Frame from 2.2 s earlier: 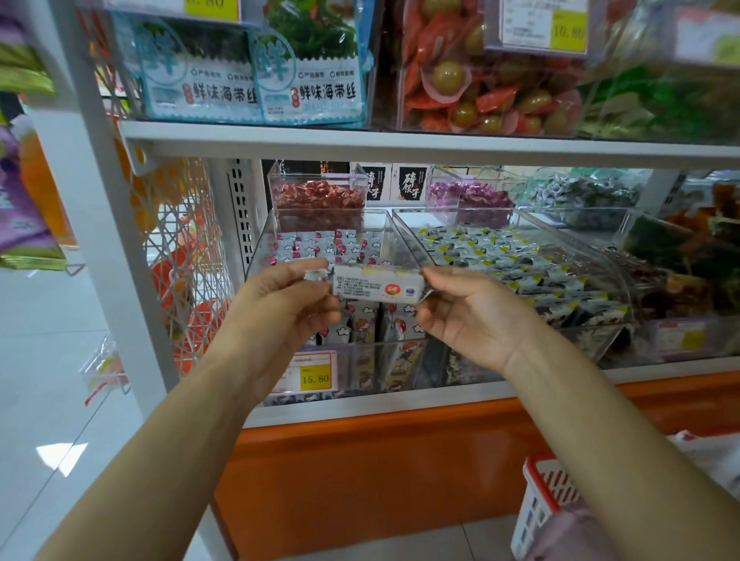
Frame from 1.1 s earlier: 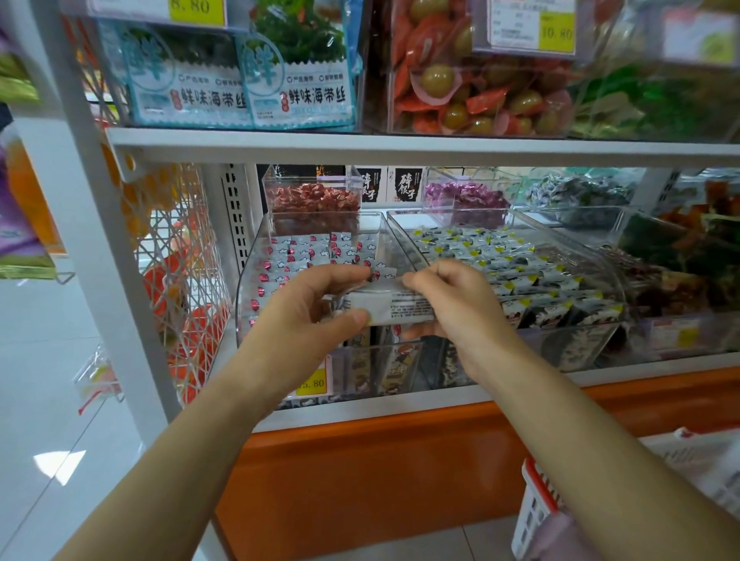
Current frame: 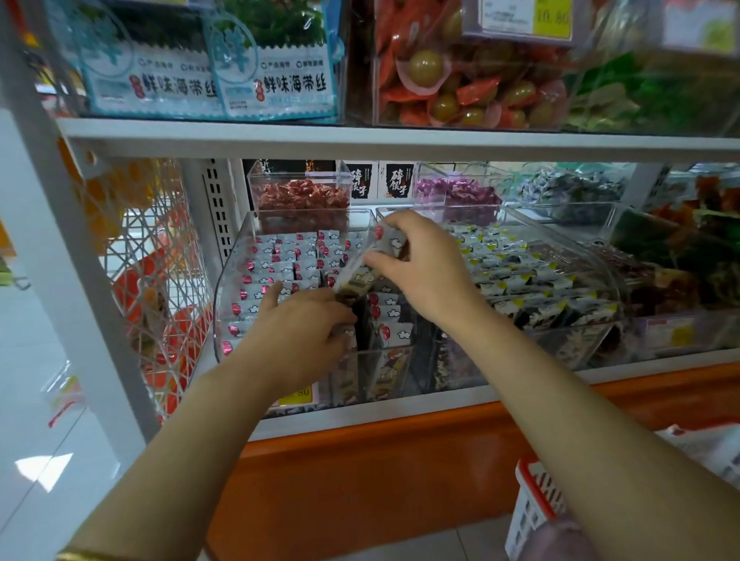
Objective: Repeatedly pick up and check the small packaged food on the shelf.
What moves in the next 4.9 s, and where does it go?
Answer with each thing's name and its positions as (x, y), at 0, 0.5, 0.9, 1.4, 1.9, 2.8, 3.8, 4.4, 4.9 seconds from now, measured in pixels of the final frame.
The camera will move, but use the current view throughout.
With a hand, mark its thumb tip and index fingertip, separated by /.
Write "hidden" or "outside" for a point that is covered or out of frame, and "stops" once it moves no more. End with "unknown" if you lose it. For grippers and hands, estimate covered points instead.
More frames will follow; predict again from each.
small cartoon-wrapped snack bar: (368, 264) (338, 301) hidden hidden hidden hidden hidden hidden hidden
small cartoon-wrapped snack bar: hidden hidden (336, 278) (342, 262) (354, 270) (348, 273) (358, 313) (390, 260) (413, 253)
left hand: (345, 322)/(363, 307) (292, 298)/(324, 282) (280, 289)/(307, 277) (274, 278)/(292, 255) (299, 274)/(312, 280) (283, 266)/(287, 283) (324, 288)/(332, 296) (298, 250)/(313, 254) (359, 304)/(352, 285)
right hand: (362, 247)/(372, 225) (353, 292)/(334, 298) (356, 267)/(336, 271) (352, 228)/(355, 236) (406, 253)/(402, 256) (407, 255)/(406, 264) (372, 280)/(376, 297) (401, 249)/(405, 234) (418, 241)/(430, 234)

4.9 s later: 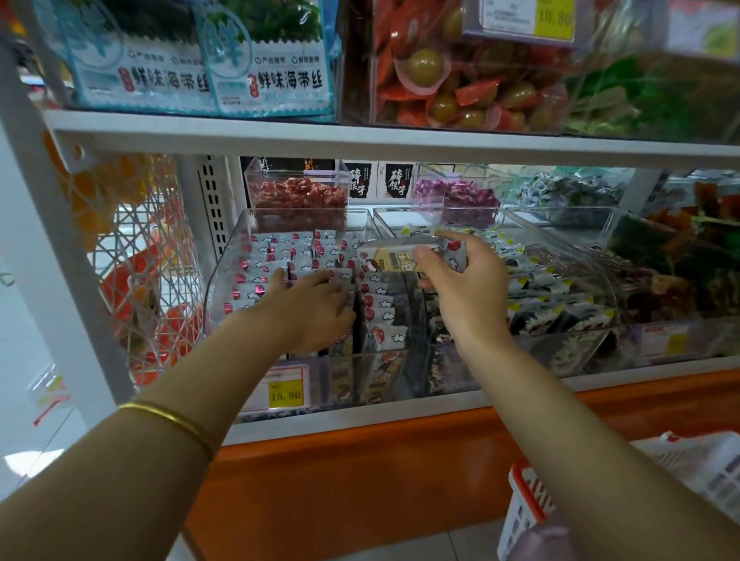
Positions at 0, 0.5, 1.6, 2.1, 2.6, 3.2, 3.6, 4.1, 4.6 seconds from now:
small cartoon-wrapped snack bar: (409, 256) (345, 270) hidden hidden hidden hidden hidden hidden hidden
small cartoon-wrapped snack bar: hidden hidden (330, 268) (356, 260) (347, 287) (353, 283) (360, 284) stops
left hand: (354, 305)/(347, 286) (349, 331)/(351, 298) (299, 283)/(304, 264) (300, 282)/(287, 242) (287, 279)/(298, 300) (287, 272)/(295, 283) (316, 275)/(318, 241) (307, 281)/(318, 277) (296, 266)/(311, 272)
right hand: (415, 243)/(427, 236) (338, 264)/(347, 240) (347, 255)/(344, 263) (407, 231)/(404, 238) (398, 276)/(392, 276) (404, 276)/(396, 281) (405, 278)/(397, 287) (401, 267)/(389, 276) (410, 272)/(392, 268)

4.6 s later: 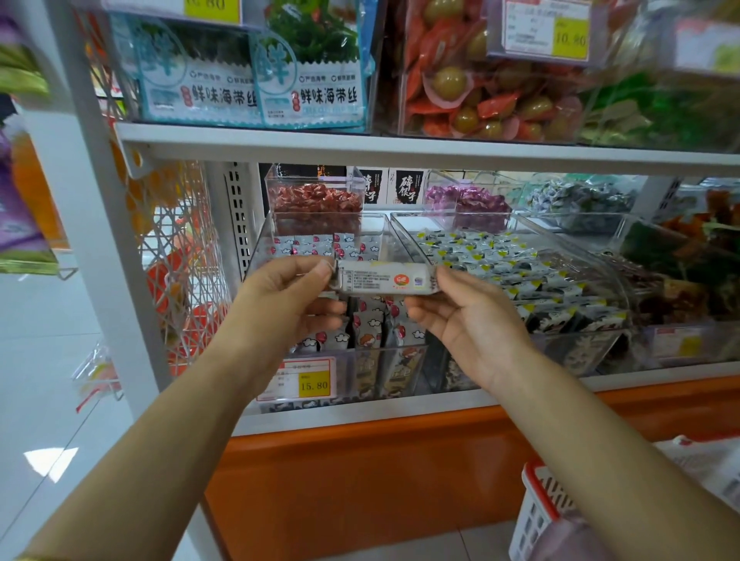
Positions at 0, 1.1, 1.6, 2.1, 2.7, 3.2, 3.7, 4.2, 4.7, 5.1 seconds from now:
small cartoon-wrapped snack bar: (384, 278) (384, 304) (383, 317) (431, 263) (370, 244) (353, 278) hidden hidden hidden hidden
small cartoon-wrapped snack bar: hidden hidden hidden hidden hidden hidden (347, 263) (380, 246) (376, 276) (371, 274)
left hand: (328, 264)/(341, 270) (361, 292)/(366, 278) (357, 301)/(363, 301) (359, 265)/(355, 266) (368, 299)/(361, 307) (332, 287)/(339, 283) (320, 282)/(317, 284) (317, 263)/(311, 233) (329, 275)/(330, 292) (315, 266)/(318, 268)
right hand: (431, 271)/(415, 268) (391, 289)/(391, 275) (390, 285)/(389, 294) (442, 253)/(450, 246) (364, 232)/(377, 217) (371, 265)/(354, 278) (358, 256)/(354, 261) (406, 224)/(412, 229) (418, 265)/(414, 272) (420, 266)/(411, 272)

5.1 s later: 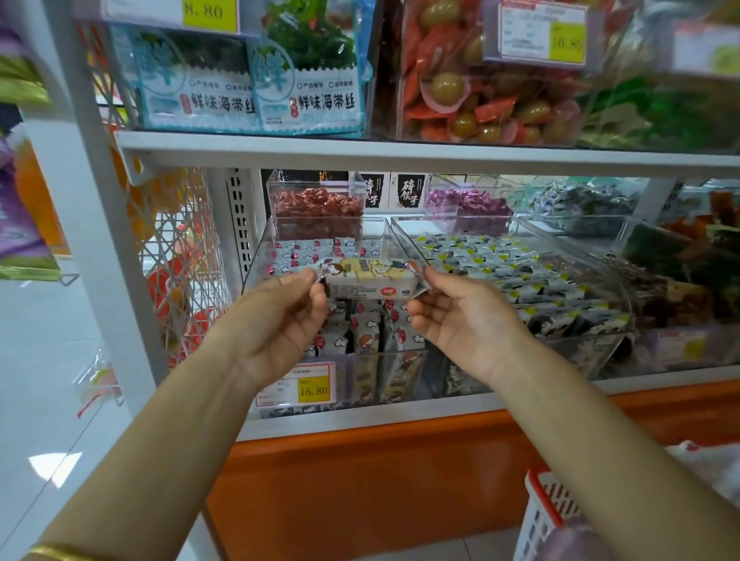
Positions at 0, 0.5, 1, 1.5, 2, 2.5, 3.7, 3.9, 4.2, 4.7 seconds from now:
small cartoon-wrapped snack bar: (370, 279) (372, 287) (392, 304) (380, 309) (376, 285) (436, 259) (435, 262) (432, 263) (396, 241) (354, 264)
left hand: (315, 271)/(317, 273) (342, 276)/(345, 280) (369, 307)/(374, 281) (354, 291)/(359, 305) (362, 291)/(368, 289) (330, 265)/(327, 240) (379, 292)/(365, 272) (374, 299)/(364, 292) (366, 307)/(370, 301) (370, 302)/(362, 274)
right hand: (419, 271)/(410, 277) (411, 265)/(414, 282) (409, 275)/(416, 293) (397, 282)/(407, 298) (408, 271)/(397, 266) (445, 254)/(454, 250) (444, 251)/(453, 256) (441, 253)/(451, 257) (401, 233)/(411, 227) (348, 267)/(348, 248)

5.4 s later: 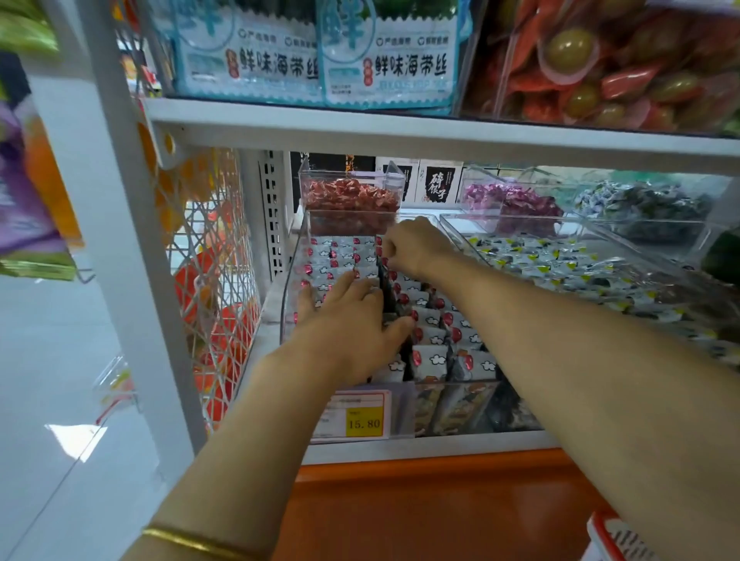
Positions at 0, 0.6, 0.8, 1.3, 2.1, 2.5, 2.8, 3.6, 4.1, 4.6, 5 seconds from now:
small cartoon-wrapped snack bar: (383, 257) (450, 273) (457, 308) (436, 289) (449, 290) (445, 298) (448, 310) (444, 325) (501, 279) (480, 239) (421, 234)
left hand: (408, 313)/(383, 282) (391, 292)/(377, 262) (403, 300)/(412, 293) (366, 277)/(378, 294) (371, 286)/(379, 292) (390, 269)/(388, 293) (403, 295)/(391, 271) (409, 295)/(410, 322) (388, 266)/(379, 250) (427, 278)/(401, 285) (418, 290)/(403, 303)
right hand: (395, 253)/(388, 257) (509, 238)/(506, 242) (509, 292)/(508, 294) (501, 286)/(497, 297) (515, 275)/(524, 303) (510, 289)/(513, 302) (479, 299)/(472, 297) (478, 294)/(465, 304) (516, 261)/(524, 273) (487, 217)/(494, 227) (409, 218)/(426, 216)

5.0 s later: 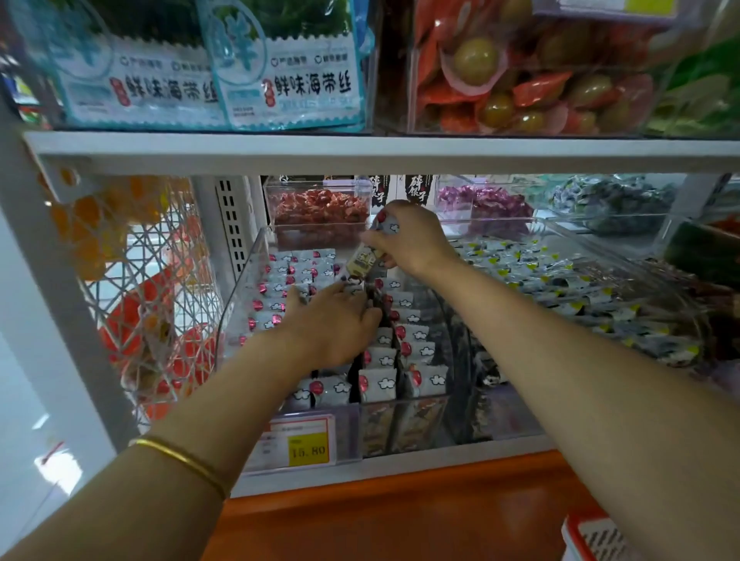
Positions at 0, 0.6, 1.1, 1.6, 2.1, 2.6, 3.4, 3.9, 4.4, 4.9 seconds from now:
small cartoon-wrapped snack bar: (371, 246) (358, 277) hidden hidden hidden hidden hidden hidden hidden hidden
small cartoon-wrapped snack bar: hidden hidden (347, 259) (374, 226) (388, 314) (387, 316) (382, 309) (392, 317) (391, 331) (401, 342)
left hand: (374, 303)/(363, 316) (374, 301)/(372, 304) (348, 304)/(341, 285) (325, 298)/(322, 286) (319, 316)/(339, 315) (318, 312)/(322, 329) (330, 309)/(339, 314) (325, 306)/(333, 321) (333, 322)/(346, 302) (352, 356)/(369, 279)
right hand: (359, 231)/(372, 229) (349, 269)/(357, 277) (350, 251)/(345, 254) (402, 197)/(397, 204) (449, 293)/(435, 290) (448, 294)/(443, 308) (442, 293)/(433, 298) (456, 293)/(451, 310) (444, 323)/(430, 276) (416, 319)/(413, 326)

